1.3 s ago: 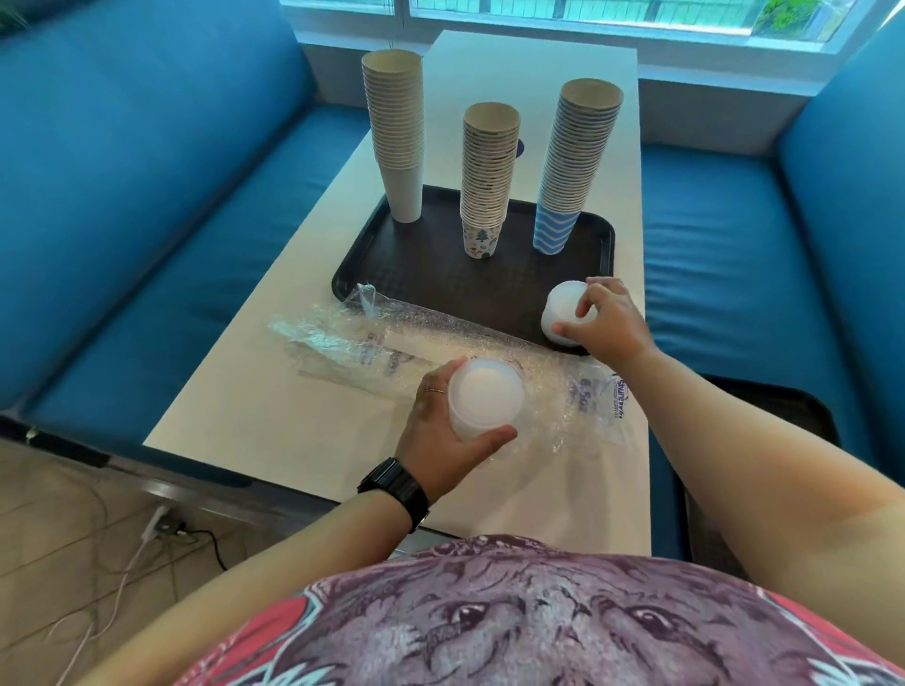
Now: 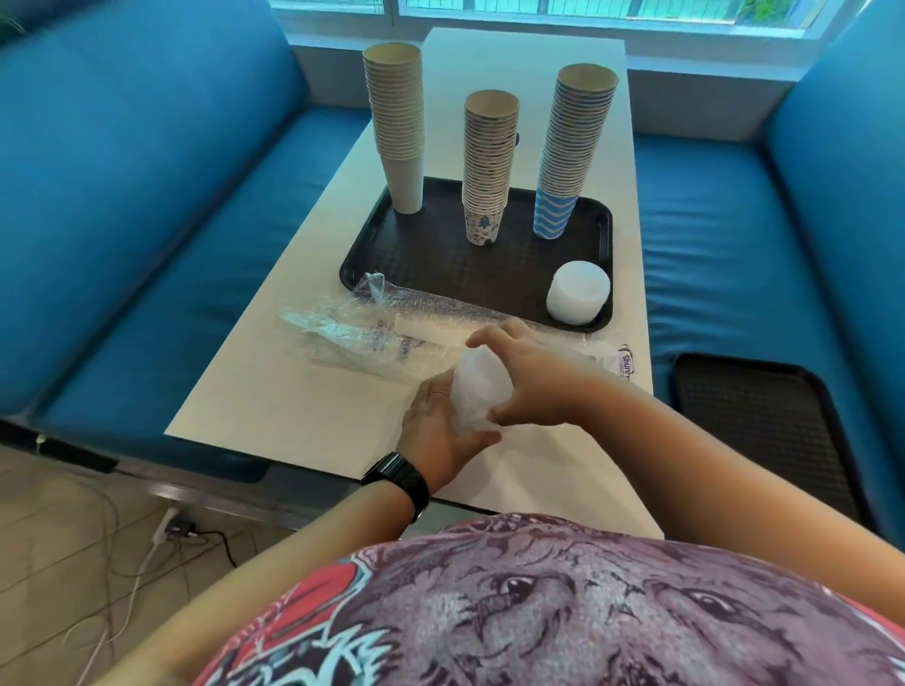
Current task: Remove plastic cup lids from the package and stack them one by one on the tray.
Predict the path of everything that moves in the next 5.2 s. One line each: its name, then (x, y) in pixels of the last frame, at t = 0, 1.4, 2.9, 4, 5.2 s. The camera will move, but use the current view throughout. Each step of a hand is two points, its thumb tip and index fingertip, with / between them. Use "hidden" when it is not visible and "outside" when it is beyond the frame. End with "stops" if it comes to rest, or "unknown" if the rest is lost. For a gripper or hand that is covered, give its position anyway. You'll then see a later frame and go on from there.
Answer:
stack of white lids in a clear sleeve: (479, 389) (500, 374) (517, 360) (499, 348) (482, 348)
left hand: (499, 433)/(457, 374) (468, 399)/(476, 395) (454, 362)/(465, 362) (437, 350)/(446, 355) (424, 341)/(450, 350)
right hand: (489, 414)/(467, 338) (498, 405)/(496, 326) (549, 331)/(529, 331) (539, 300)/(515, 318) (513, 302)/(500, 316)

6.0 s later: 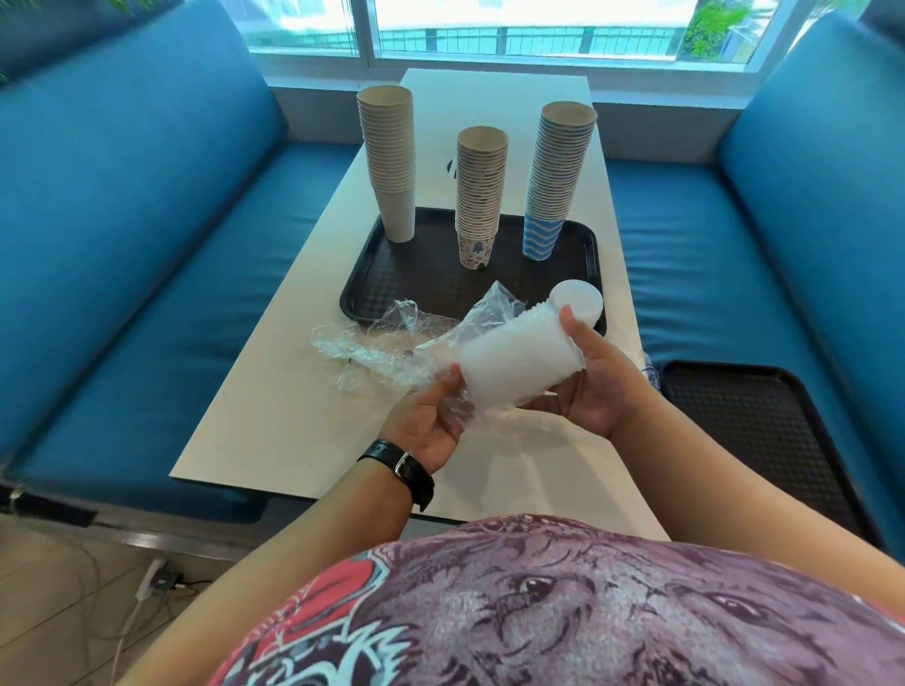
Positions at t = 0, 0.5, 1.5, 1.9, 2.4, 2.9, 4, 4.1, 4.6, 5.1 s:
stack of white lids in a clear sleeve: (518, 358) (520, 364) (509, 351) (492, 348) (489, 349) (478, 351) (478, 348) (478, 347) (476, 342) (467, 353)
translucent plastic cup lid: hidden hidden hidden hidden (502, 314) (581, 280) (573, 294) (571, 295) (575, 292) (580, 287)
left hand: (475, 364)/(479, 363) (472, 392)/(419, 344) (543, 381)/(489, 302) (525, 371)/(471, 308) (524, 372)/(474, 315) (508, 371)/(457, 316) (509, 366)/(453, 313) (509, 366)/(453, 313) (507, 359)/(453, 306) (516, 371)/(456, 318)
right hand: (556, 312)/(536, 332) (549, 330)/(503, 341) (515, 329)/(500, 348) (489, 325)/(510, 278) (481, 355)/(475, 267) (557, 300)/(591, 280) (577, 334)/(535, 307) (576, 336)/(531, 302) (486, 313)/(476, 278) (467, 374)/(433, 281)

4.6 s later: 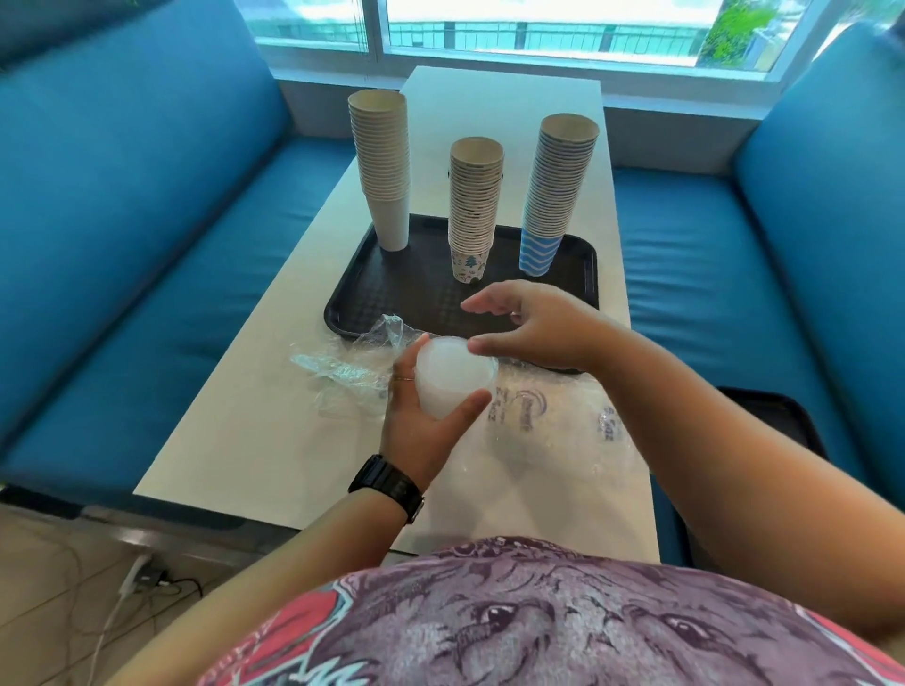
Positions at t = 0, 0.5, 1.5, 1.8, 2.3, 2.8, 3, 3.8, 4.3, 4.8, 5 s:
stack of white lids in a clear sleeve: (454, 375) (446, 384) (456, 388) (468, 387) (467, 391) (463, 389) (460, 388) (459, 391) (449, 398) (446, 390) (444, 388)
translucent plastic cup lid: hidden (450, 370) (496, 384) (516, 346) (561, 323) (557, 327) (557, 324) (570, 327) stops
translucent plastic cup lid: hidden hidden hidden hidden hidden hidden hidden hidden (454, 382) (475, 359) (482, 370)
left hand: (485, 396)/(431, 335) (496, 407)/(436, 345) (498, 413)/(436, 342) (505, 410)/(444, 344) (499, 412)/(441, 347) (496, 410)/(433, 348) (494, 409)/(428, 347) (506, 415)/(440, 353) (499, 421)/(440, 357) (492, 407)/(429, 345) (492, 401)/(429, 344)
right hand: (465, 345)/(458, 304) (440, 412)/(411, 308) (476, 413)/(476, 363) (497, 375)/(496, 323) (544, 348)/(532, 296) (548, 355)/(533, 313) (544, 356)/(533, 298) (445, 394)/(443, 319) (439, 416)/(424, 328) (461, 383)/(478, 331) (473, 401)/(480, 341)

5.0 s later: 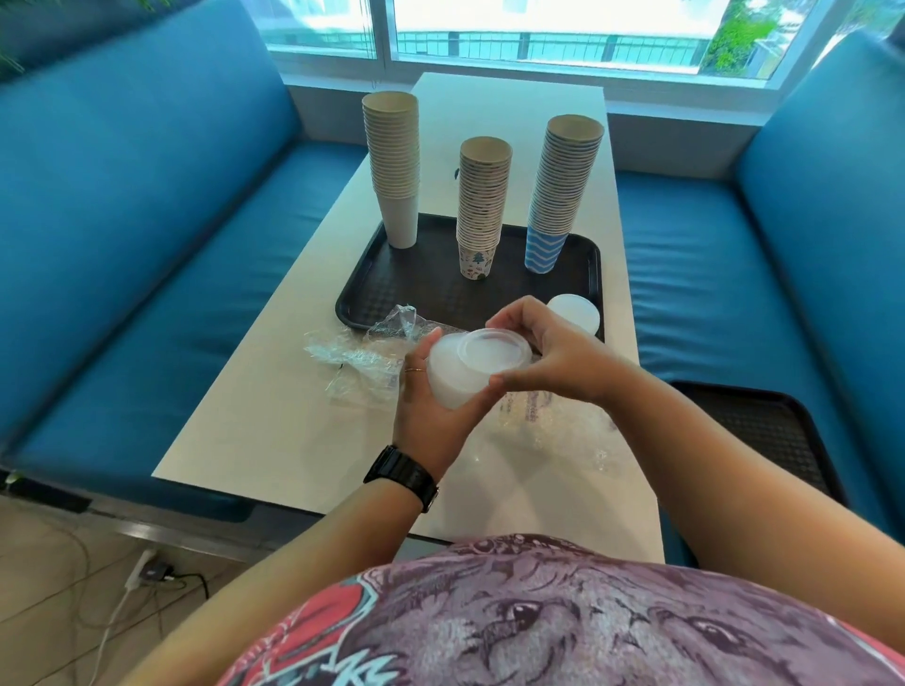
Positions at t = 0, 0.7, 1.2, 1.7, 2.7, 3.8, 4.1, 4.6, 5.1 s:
translucent plastic cup lid: (493, 351) (574, 307) (569, 310) (576, 303) (576, 303) hidden hidden hidden hidden
translucent plastic cup lid: hidden hidden hidden hidden (458, 313) (574, 291) (570, 307) stops
right hand: (483, 383)/(490, 327) (562, 334)/(565, 293) (558, 338)/(562, 315) (448, 346)/(450, 308) (440, 350)/(441, 291) (560, 320)/(568, 280) (558, 334)/(560, 297) (564, 337)/(560, 306) (448, 355)/(449, 310)

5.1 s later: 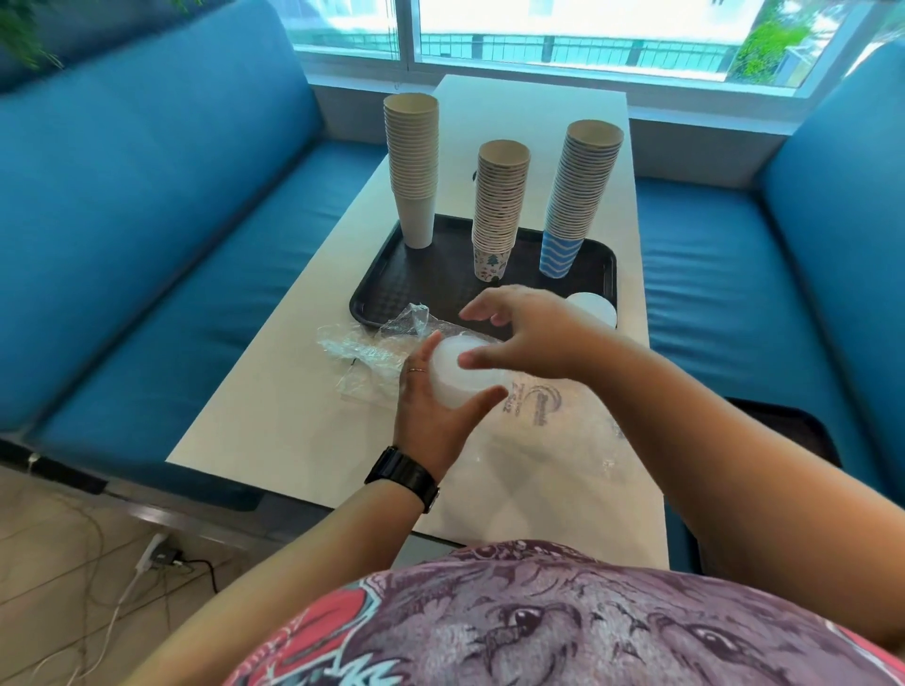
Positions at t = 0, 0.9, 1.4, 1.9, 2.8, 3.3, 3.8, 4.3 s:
stack of white lids in a clear sleeve: (465, 371) (439, 387) (434, 376) (459, 375) (454, 372) (463, 371) (460, 382) (454, 380)
translucent plastic cup lid: hidden (440, 333) (470, 364) (584, 292) (580, 313) stops
left hand: (498, 389)/(437, 332) (473, 400)/(416, 350) (483, 390)/(417, 339) (492, 392)/(431, 342) (489, 388)/(426, 341) (507, 409)/(429, 334) (505, 414)/(411, 318) (492, 417)/(406, 322)
right hand: (457, 356)/(460, 312) (427, 358)/(419, 297) (471, 390)/(476, 361) (569, 314)/(580, 287) (551, 307)/(563, 287) (469, 371)/(461, 371) (474, 380)/(466, 371) (471, 385)/(452, 380)

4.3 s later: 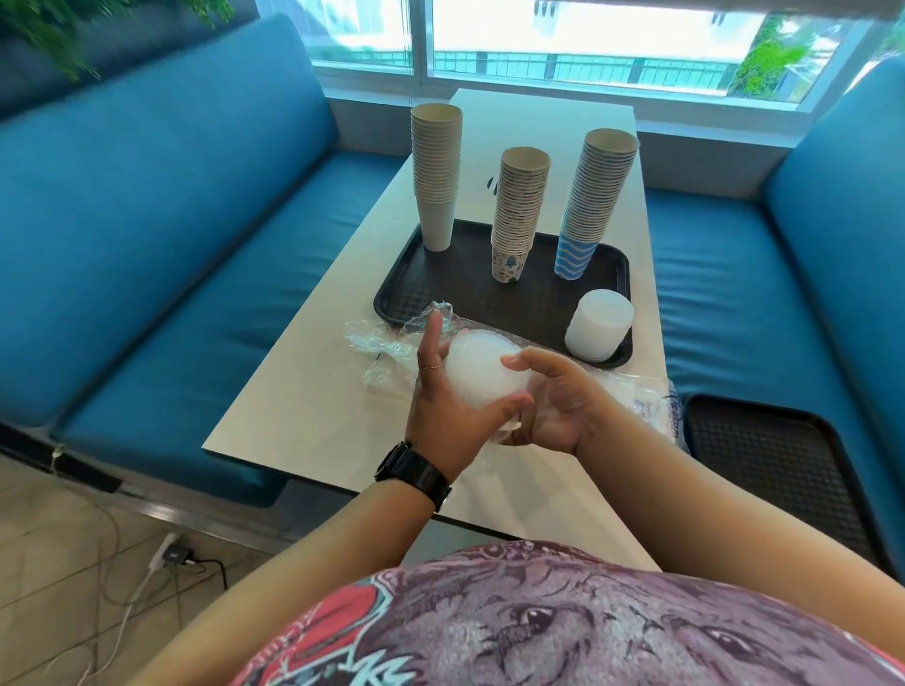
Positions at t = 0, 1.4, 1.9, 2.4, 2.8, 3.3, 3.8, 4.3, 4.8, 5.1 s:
stack of white lids in a clear sleeve: (484, 368) (493, 361) (490, 355) (493, 345) (498, 341) (491, 346) (490, 360) (485, 354) stops
translucent plastic cup lid: hidden (502, 324) (594, 265) (609, 289) (608, 295) stops
translucent plastic cup lid: hidden hidden hidden (500, 326) (504, 322) (500, 325) (491, 340) (493, 333) (525, 302) (599, 267)
left hand: (520, 403)/(441, 312) (525, 381)/(472, 329) (518, 372)/(470, 323) (519, 360)/(470, 315) (523, 357)/(471, 312) (523, 361)/(468, 314) (529, 401)/(467, 318) (511, 374)/(458, 313) (506, 362)/(457, 313) (509, 363)/(460, 314)
right hand: (501, 371)/(479, 369) (511, 329)/(518, 313) (609, 262)/(612, 250) (608, 319)/(606, 303) (599, 331)/(602, 317) (556, 293)/(552, 290) (496, 334)/(498, 327) (500, 335)/(501, 320) (541, 293)/(538, 289) (617, 264)/(615, 264)

